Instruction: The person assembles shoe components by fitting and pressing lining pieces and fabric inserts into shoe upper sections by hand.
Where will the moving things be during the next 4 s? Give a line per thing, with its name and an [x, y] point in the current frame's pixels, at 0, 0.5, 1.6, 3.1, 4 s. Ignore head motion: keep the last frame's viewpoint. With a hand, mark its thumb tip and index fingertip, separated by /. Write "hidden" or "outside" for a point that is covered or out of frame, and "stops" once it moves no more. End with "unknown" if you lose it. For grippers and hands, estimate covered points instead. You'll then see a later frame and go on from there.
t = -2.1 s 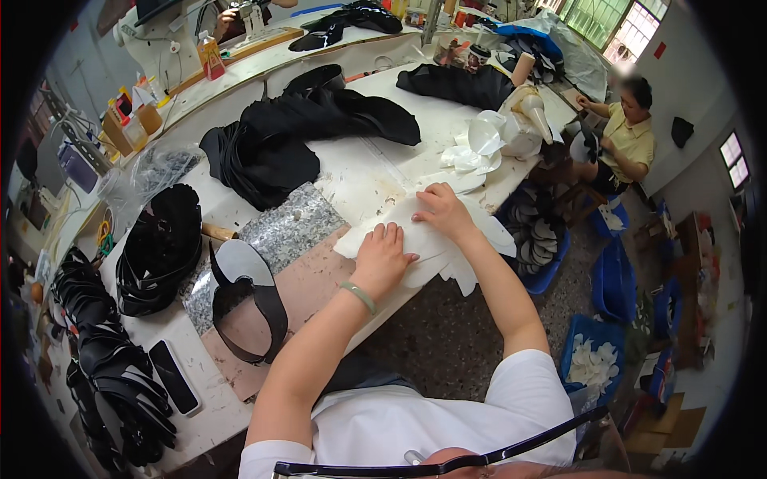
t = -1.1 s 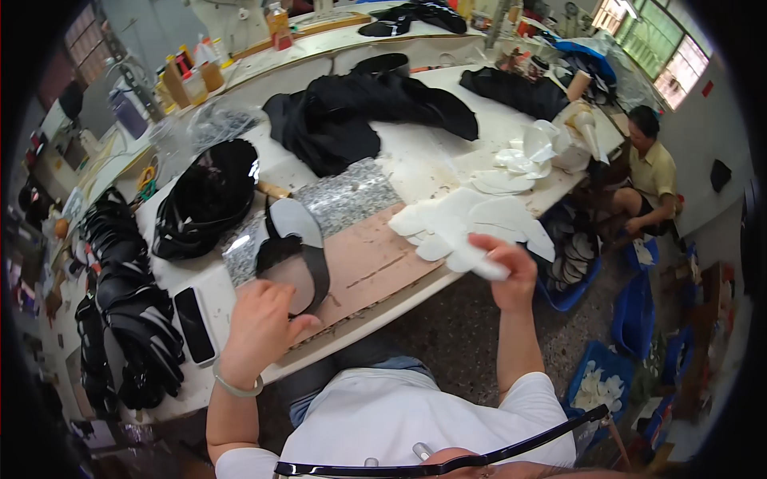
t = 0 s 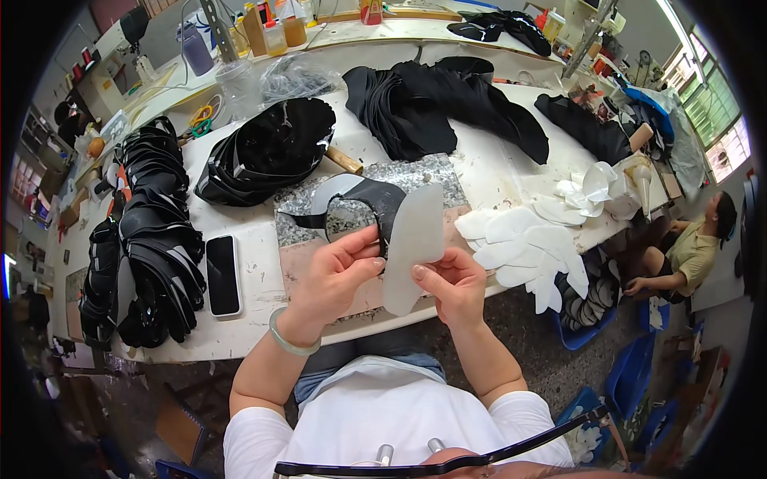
black and grey shoe upper: [360, 210] [359, 209] [342, 233] [322, 248] [349, 201]
long white heel stiffener: [432, 257] [412, 246] [382, 291] [348, 278] hidden
left hand: [380, 264]/[383, 228] [378, 270]/[385, 231] [373, 310]/[376, 294] [341, 278]/[342, 257] [322, 245]/[329, 207]

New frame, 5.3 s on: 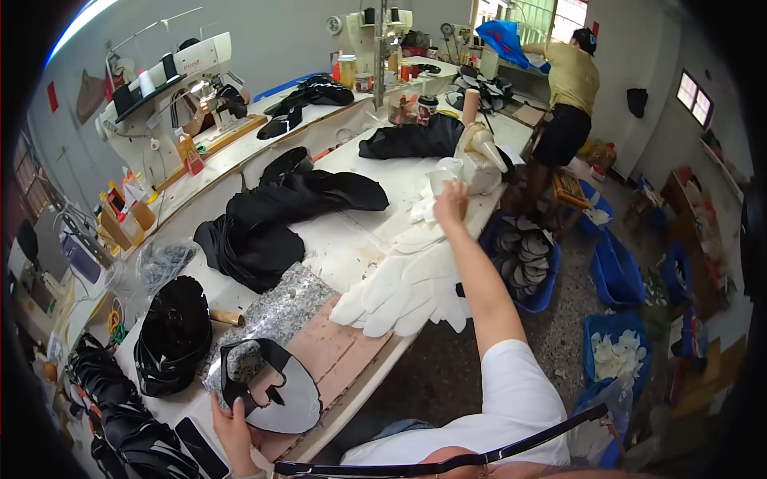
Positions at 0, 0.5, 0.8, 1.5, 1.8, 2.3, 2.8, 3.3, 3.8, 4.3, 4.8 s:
bunch of curled white toe pieces: [436, 189] [446, 179] [422, 175] [377, 292] [379, 290] [365, 290] stops
half-round translucent white toe piece: hidden hidden hidden [376, 261] [374, 259] [407, 283] [321, 395] [326, 410] [301, 412] stops
left hand: [241, 401]/[226, 387] [222, 402]/[203, 387] [278, 342]/[271, 324] [353, 259]/[355, 265] [357, 264]/[353, 267] [349, 283]/[321, 260] [299, 399]/[308, 394] [304, 433]/[288, 415] [283, 418]/[268, 406] [285, 416]/[269, 405] [287, 426]/[281, 417]
right hand: [435, 196]/[444, 185] [448, 189]/[450, 183] [445, 167]/[448, 164] [381, 272]/[381, 250] [389, 264]/[389, 263] [430, 271]/[426, 267] [386, 317]/[379, 325] [332, 398]/[324, 390] [315, 400]/[304, 378] [315, 401]/[303, 375] [328, 417]/[308, 411]

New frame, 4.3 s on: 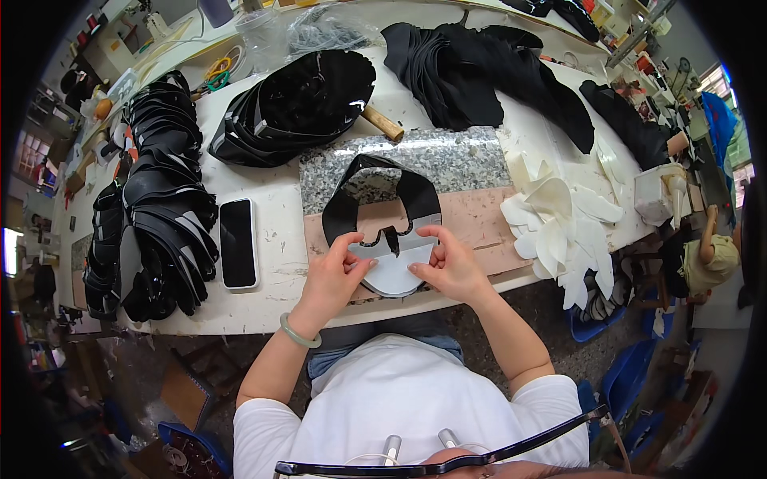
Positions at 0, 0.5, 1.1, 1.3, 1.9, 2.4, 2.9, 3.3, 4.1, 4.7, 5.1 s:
black and grey shoe upper: [383, 222] [383, 222] [383, 222] [389, 217] [386, 207] [387, 237] [363, 243] [359, 244] [324, 208] [389, 176] [356, 226]
half-round translucent white toe piece: [394, 272] [389, 271] [394, 268] [378, 258] [426, 219] [427, 221] [410, 223] [405, 221] [375, 204] [447, 169] [412, 225]
black fabric lining piece: hidden hidden hidden hidden [481, 74] [476, 92] [502, 72] [490, 116] [517, 93] [559, 96] [570, 105]
left hand: [371, 265]/[362, 241] [364, 276]/[367, 262] [365, 304]/[370, 265] [339, 199]/[335, 171] [330, 181]/[332, 160] [310, 260]/[323, 249] [287, 274]/[301, 265] [286, 281]/[302, 267] [260, 237]/[286, 210] [274, 227]/[295, 206] [481, 269]/[485, 228]
right hand: [414, 270]/[422, 236] [415, 296]/[403, 278] [417, 299]/[412, 270] [394, 296]/[393, 267] [489, 195]/[481, 199] [490, 111]/[498, 113] [531, 60]/[532, 55] [500, 117]/[514, 119] [509, 48]/[512, 29] [549, 40]/[543, 35] [566, 52]/[559, 47]

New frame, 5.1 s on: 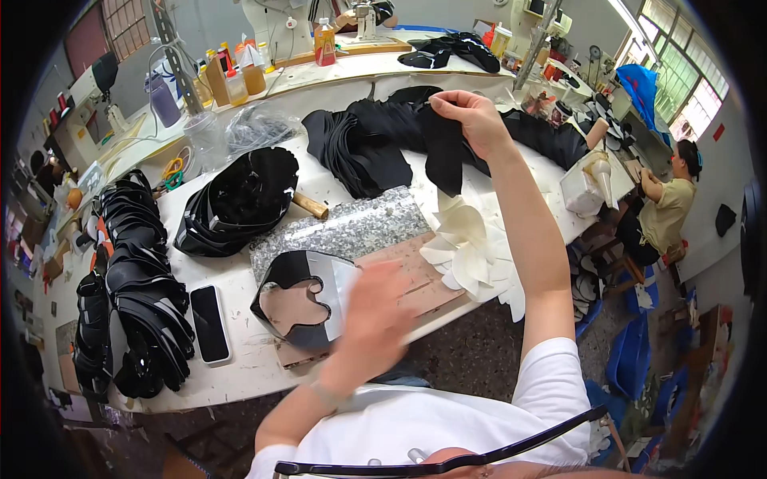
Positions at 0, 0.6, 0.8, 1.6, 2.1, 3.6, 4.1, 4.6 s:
black and grey shoe upper: [303, 299] [303, 299] [303, 299] [291, 304] [312, 332] [356, 273] [373, 279] [373, 284]
black fabric lining piece: [443, 146] [551, 117] [591, 111] [310, 200] [307, 244] [287, 282] [295, 248] [300, 247]
left hand: [398, 305]/[387, 271] [465, 247]/[443, 230] [452, 217]/[443, 217] [241, 320]/[232, 310] [263, 356]/[277, 336] [325, 301]/[335, 292] [345, 299]/[358, 293] [342, 300]/[357, 301]
right hand: [433, 101]/[429, 98] [589, 94]/[588, 93] [613, 89]/[607, 80] [334, 150]/[330, 148] [317, 309]/[324, 301] [365, 316]/[354, 285] [387, 331]/[380, 279] [385, 316]/[380, 270]

